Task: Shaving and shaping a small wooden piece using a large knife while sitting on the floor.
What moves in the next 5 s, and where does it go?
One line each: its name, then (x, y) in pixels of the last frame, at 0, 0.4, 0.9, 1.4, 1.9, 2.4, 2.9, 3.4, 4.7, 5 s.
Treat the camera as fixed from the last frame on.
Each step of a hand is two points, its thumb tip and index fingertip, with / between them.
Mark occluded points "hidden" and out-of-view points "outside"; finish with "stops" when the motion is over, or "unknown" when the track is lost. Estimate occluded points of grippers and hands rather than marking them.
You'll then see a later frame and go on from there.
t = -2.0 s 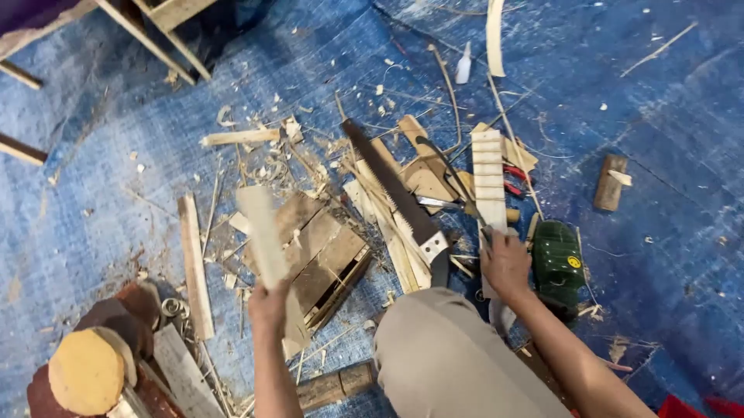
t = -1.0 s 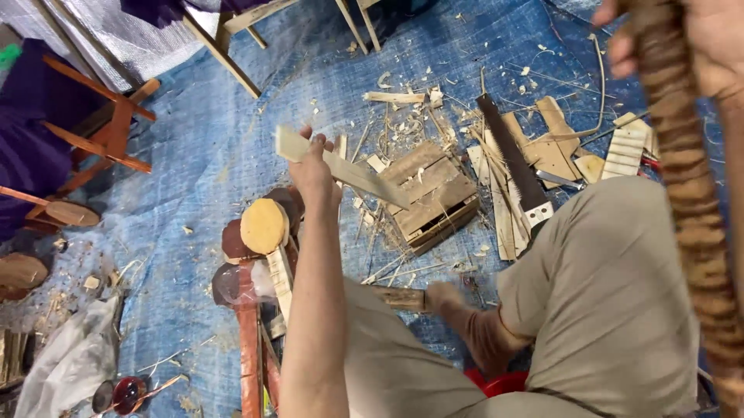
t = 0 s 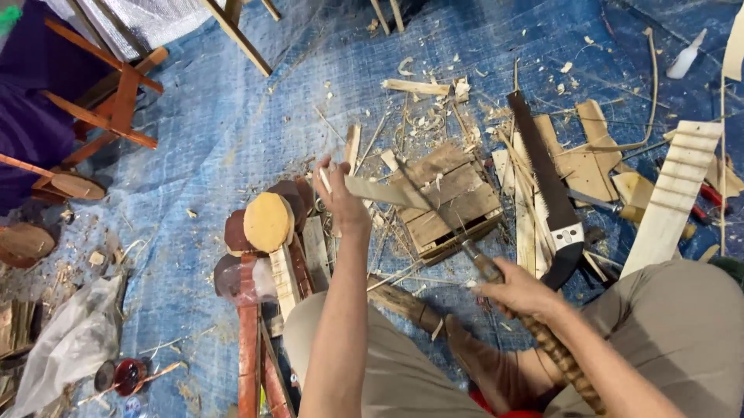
large hooked knife with long wooden handle: (484, 265) (463, 283) (455, 289) (459, 285) (469, 279) (463, 282) (471, 283) stops
left hand: (341, 163)/(328, 156) (314, 181)/(320, 177) (304, 186)/(315, 193) (325, 173)/(326, 181) (326, 170)/(330, 175) (324, 169)/(328, 174) (325, 164)/(328, 174) (329, 165)/(330, 177) (324, 166)/(326, 175) (330, 168)/(331, 176)
right hand: (478, 290)/(481, 276) (458, 310)/(464, 301) (455, 318)/(448, 300) (462, 316)/(454, 297) (467, 306)/(469, 275) (462, 310)/(457, 283) (469, 306)/(464, 284) (464, 310)/(460, 295) (466, 315)/(464, 301) (468, 314)/(466, 302)

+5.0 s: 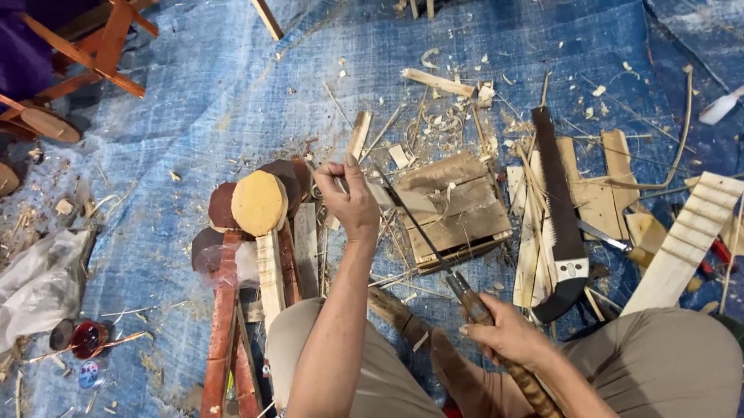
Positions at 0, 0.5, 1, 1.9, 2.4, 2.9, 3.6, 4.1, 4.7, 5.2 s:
pale flat wooden slat: (385, 196) (387, 197) (387, 197) (388, 190) (395, 184) (371, 189) (414, 207) (508, 263) (463, 279) (493, 242)
large hooked knife with long wooden handle: (470, 301) (476, 303) (478, 297) (473, 240) (475, 273) (520, 265) (487, 354) stops
left hand: (347, 161)/(346, 169) (348, 165)/(345, 174) (352, 163)/(350, 172) (348, 147)/(345, 162) (361, 156)/(357, 165) (285, 147)/(289, 157) (287, 143)/(296, 139) (499, 285)/(500, 216) (505, 269)/(515, 224) (506, 255)/(509, 234)
right hand: (463, 332)/(462, 318) (466, 330)/(462, 314) (467, 325)/(467, 315) (470, 265)/(473, 236) (462, 303)/(464, 281) (520, 272)/(535, 258) (545, 236)/(537, 237) (523, 271)/(517, 251) (497, 294)/(506, 250) (486, 285)/(479, 279)

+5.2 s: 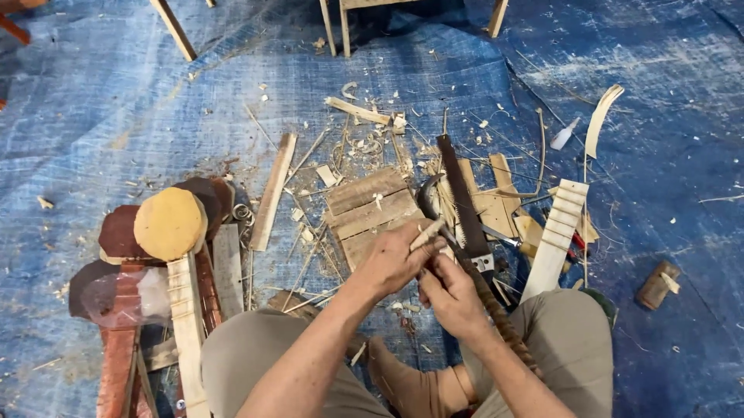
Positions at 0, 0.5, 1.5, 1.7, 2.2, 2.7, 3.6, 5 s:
pale flat wooden slat: (425, 238) (423, 243) (408, 229) (406, 228) (352, 196) (357, 256) (305, 298) (331, 302)
large hooked knife with long wooden handle: (475, 279) (475, 279) (475, 279) (475, 279) (456, 273) (465, 278) (356, 351) (369, 361)
left hand: (438, 244)/(436, 231) (436, 251)/(427, 244) (421, 235)/(401, 227) (419, 233)/(400, 219) (366, 195)/(370, 196) (365, 257)/(371, 242) (325, 283)/(307, 275) (349, 285)/(317, 274)
right hand: (423, 276)/(417, 272) (423, 275)/(419, 280) (411, 251)/(413, 268) (408, 247)/(405, 264) (420, 276)/(423, 243) (456, 275)/(459, 254) (353, 331)/(349, 329) (350, 329)/(335, 293)

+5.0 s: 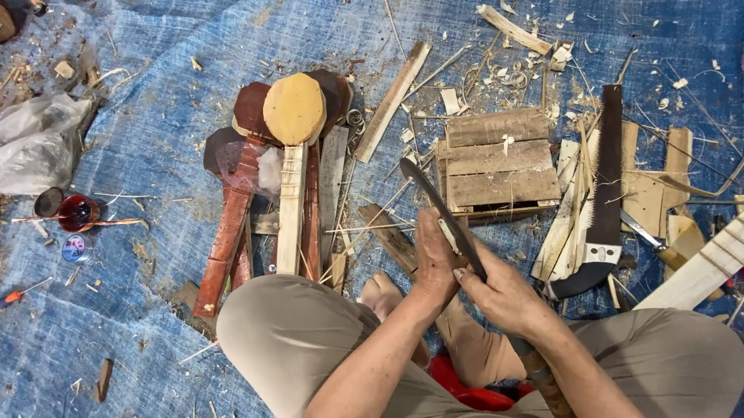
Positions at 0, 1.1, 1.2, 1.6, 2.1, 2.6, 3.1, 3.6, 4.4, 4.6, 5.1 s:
left hand: (472, 226)/(445, 203) (466, 221)/(450, 216) (468, 221)/(451, 216) (467, 221)/(453, 218) (468, 225)/(452, 218) (477, 232)/(451, 218) (476, 233)/(456, 225) (465, 232)/(456, 217) (473, 241)/(455, 223) (470, 233)/(452, 229) (466, 226)/(450, 230)
right hand: (462, 271)/(455, 229) (469, 282)/(457, 234) (468, 285)/(458, 235) (469, 285)/(459, 237) (471, 281)/(461, 234) (469, 280)/(460, 239) (470, 281)/(454, 248) (473, 273)/(460, 235) (468, 272)/(458, 229) stops

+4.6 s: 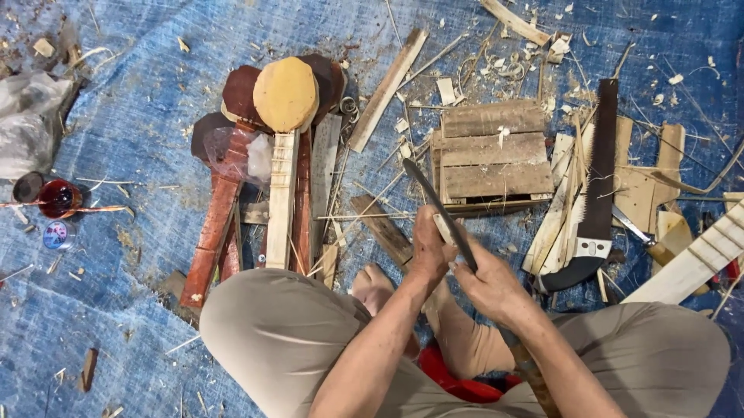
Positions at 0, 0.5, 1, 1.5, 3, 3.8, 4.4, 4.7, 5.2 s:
left hand: (467, 228)/(449, 223) (463, 221)/(447, 224) (460, 226)/(447, 224) (460, 231)/(446, 207) (461, 231)/(450, 213) (459, 225)/(451, 217) (458, 234)/(449, 224) (452, 228)/(447, 215) (449, 226)/(444, 219)
right hand: (458, 268)/(453, 229) (459, 266)/(455, 227) (457, 269)/(451, 231) (455, 261)/(449, 231) (459, 266)/(452, 235) (458, 270)/(452, 250) (463, 268)/(453, 243) stops

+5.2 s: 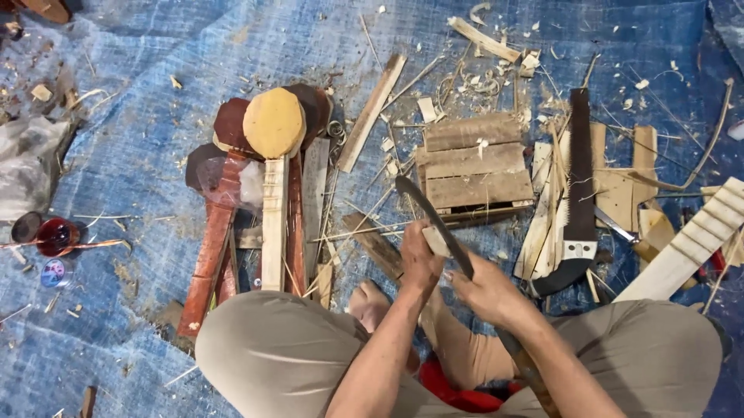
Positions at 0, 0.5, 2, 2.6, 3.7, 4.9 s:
pale flat wooden slat: (436, 242) (439, 239) (434, 227) hidden (413, 253) (413, 257)
large hooked knife with long wooden handle: (503, 332) (506, 330) (506, 324) (482, 327) stops
left hand: (438, 234)/(432, 227) (436, 235)/(433, 229) (430, 161)/(432, 187) (392, 213)/(387, 213) (414, 249)/(403, 240) (419, 253)/(405, 243)
right hand: (453, 275)/(442, 250) (455, 269)/(443, 257) (456, 264)/(454, 269) (440, 278)/(433, 242) (439, 282)/(433, 283) (431, 283)/(435, 291)

